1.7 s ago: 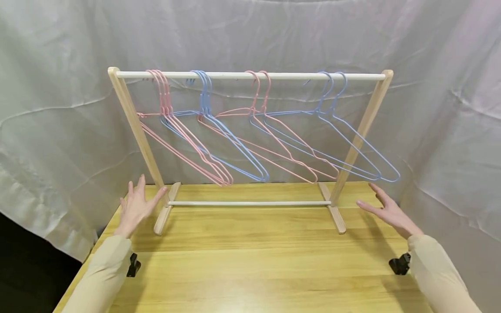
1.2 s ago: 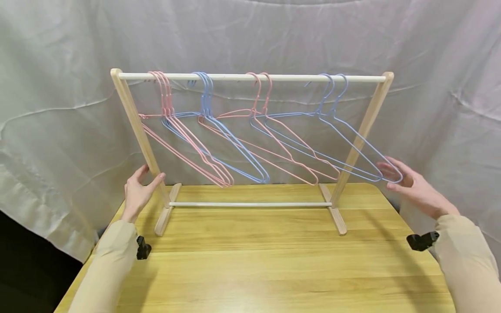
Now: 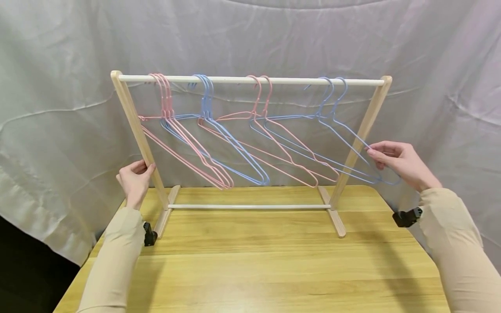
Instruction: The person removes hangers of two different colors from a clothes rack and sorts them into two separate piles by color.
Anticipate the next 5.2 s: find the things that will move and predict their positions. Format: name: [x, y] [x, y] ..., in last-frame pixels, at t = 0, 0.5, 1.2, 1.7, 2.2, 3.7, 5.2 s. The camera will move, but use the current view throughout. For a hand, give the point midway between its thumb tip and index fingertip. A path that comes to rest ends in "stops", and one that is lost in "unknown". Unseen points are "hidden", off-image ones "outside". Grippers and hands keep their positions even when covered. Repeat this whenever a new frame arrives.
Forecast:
blue wire hanger: [335, 134] [337, 132] [343, 124] [347, 117] [353, 125] [395, 179] [379, 219]
right hand: [368, 152] [372, 151] [376, 147] [376, 147] [380, 159] [396, 222] [394, 246]

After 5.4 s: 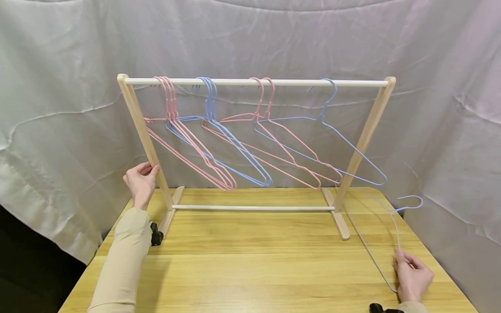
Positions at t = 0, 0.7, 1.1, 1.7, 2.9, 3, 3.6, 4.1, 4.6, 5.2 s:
blue wire hanger: [381, 222] [378, 224] [376, 230] stops
blue wire hanger: [323, 135] [323, 135] [323, 135] [323, 135] [321, 135] [321, 136] [324, 133] [326, 127] [328, 128] [341, 146]
right hand: [399, 250] [397, 255] [394, 259] [400, 249] [357, 152] [355, 152] [357, 152] [361, 148] [364, 154] [374, 174]

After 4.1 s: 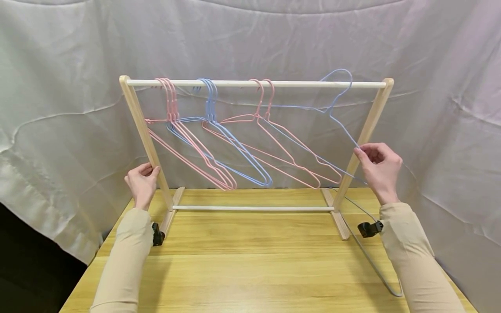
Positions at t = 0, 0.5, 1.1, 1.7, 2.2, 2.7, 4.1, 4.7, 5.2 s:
blue wire hanger: [326, 128] [327, 129] [340, 146] [368, 162] [399, 178] [415, 186] [386, 221] [381, 228] [378, 233]
right hand: [360, 148] [363, 154] [372, 175] [393, 198] [413, 216] [424, 226] [403, 249] [398, 252] [396, 242]

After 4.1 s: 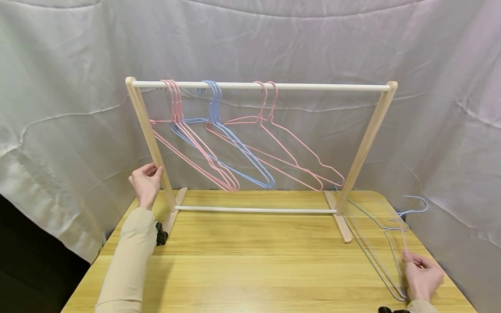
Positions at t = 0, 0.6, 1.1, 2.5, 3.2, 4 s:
blue wire hanger: [389, 224] [383, 231] [381, 236] stops
pink wire hanger: [276, 137] [276, 137] [276, 137] [275, 137] [280, 136] [296, 128]
right hand: [406, 253] [401, 256] [399, 246] [312, 157] [319, 156] [338, 158]

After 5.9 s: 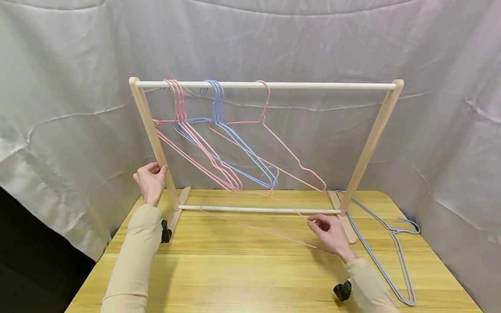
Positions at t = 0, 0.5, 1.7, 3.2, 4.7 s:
pink wire hanger: [266, 212] [253, 236] [247, 259] stops
right hand: [308, 223] [295, 240] [291, 257] [308, 205] [292, 157]

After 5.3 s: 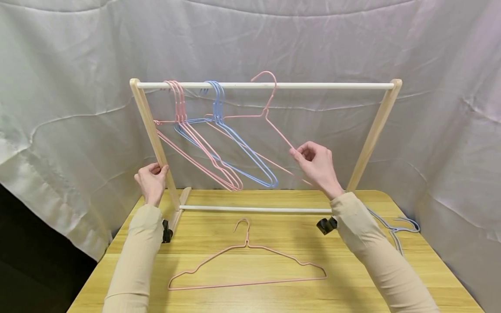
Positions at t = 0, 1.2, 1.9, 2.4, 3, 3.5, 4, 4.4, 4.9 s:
pink wire hanger: [266, 133] [266, 169] [261, 200] [255, 220] [248, 237] [246, 252] [246, 255] stops
right hand: [295, 154] [301, 187] [297, 212] [291, 225] [285, 240] [283, 250] [284, 255] [284, 258] [284, 259]

